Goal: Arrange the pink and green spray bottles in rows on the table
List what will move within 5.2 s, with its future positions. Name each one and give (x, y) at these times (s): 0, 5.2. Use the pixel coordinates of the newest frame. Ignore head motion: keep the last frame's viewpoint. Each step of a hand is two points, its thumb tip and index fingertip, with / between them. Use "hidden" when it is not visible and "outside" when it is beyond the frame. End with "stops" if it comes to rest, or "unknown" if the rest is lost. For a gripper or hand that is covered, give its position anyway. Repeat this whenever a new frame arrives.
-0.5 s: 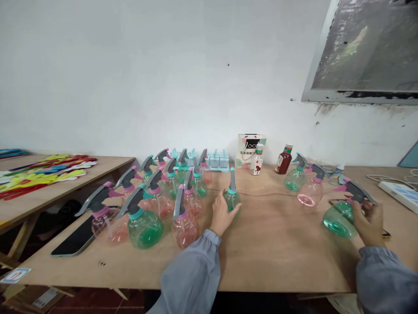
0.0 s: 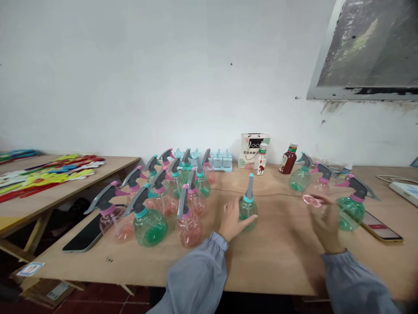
green spray bottle with teal collar: (248, 210) (373, 235)
pink spray bottle: (195, 201) (207, 198)
left hand: (253, 215)/(243, 197) (214, 200)/(207, 190)

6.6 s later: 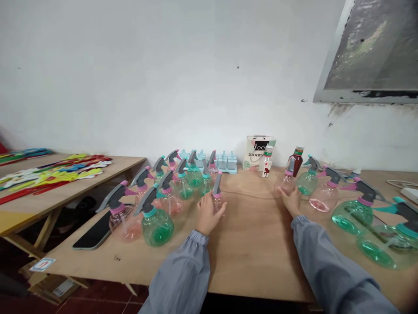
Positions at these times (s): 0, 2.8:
pink spray bottle: (216, 201) (290, 204)
green spray bottle with teal collar: (206, 185) (226, 199)
left hand: (223, 203)/(216, 194) (230, 209)/(220, 191)
right hand: (278, 186)/(293, 186) (299, 191)/(299, 184)

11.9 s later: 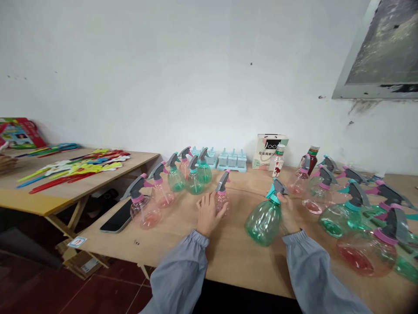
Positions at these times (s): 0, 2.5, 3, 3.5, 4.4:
green spray bottle with teal collar: (265, 220) (277, 177) stops
pink spray bottle: (221, 201) hidden (270, 225) (263, 204) (291, 193)
green spray bottle with teal collar: (194, 182) (216, 203) (217, 204) (216, 204) (233, 199)
left hand: (223, 203)/(217, 193) (217, 187)/(210, 180) (216, 188)/(211, 183) (216, 188)/(212, 183) (239, 205)/(230, 191)

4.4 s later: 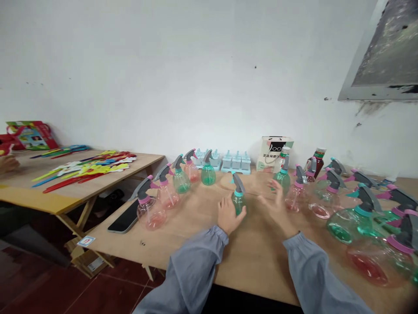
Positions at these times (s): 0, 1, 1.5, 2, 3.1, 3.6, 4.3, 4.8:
green spray bottle with teal collar: (238, 201) (257, 222) (274, 238) (272, 233) (314, 224) stops
green spray bottle with teal collar: (208, 174) (228, 195) (232, 205) (233, 205) (232, 205) (263, 227) (267, 239) (260, 230)
pink spray bottle: (151, 212) (151, 212) (151, 212) (151, 212) (151, 212) (151, 212) (198, 211) (230, 198)
left hand: (243, 207)/(234, 193) (232, 197)/(232, 186) (237, 208)/(237, 196) (237, 211)/(238, 197) (236, 210)/(240, 197) (270, 269)/(276, 237) (210, 212)/(195, 207) (237, 202)/(225, 193)

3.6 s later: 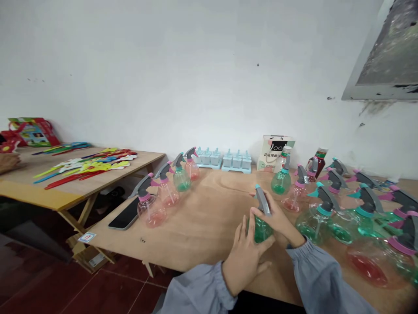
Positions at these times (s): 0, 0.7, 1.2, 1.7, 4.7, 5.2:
green spray bottle with teal collar: (263, 226) (267, 239) (260, 230) (273, 247) (334, 257) (334, 257)
pink spray bottle: (152, 209) (198, 209) (230, 197) (230, 197) (262, 234) (250, 204)
pink spray bottle: (168, 193) (168, 193) (168, 193) (168, 193) (217, 196) (216, 199)
left hand: (269, 268)/(276, 237) (210, 210)/(195, 205) (238, 201)/(225, 191) (237, 201)/(226, 190) (220, 194)/(208, 179) (222, 184)/(216, 175)
right hand: (251, 206)/(252, 190) (273, 195)/(264, 198) (269, 196)/(263, 197) (281, 208)/(275, 210) (273, 193)/(254, 192) (259, 194)/(266, 188)

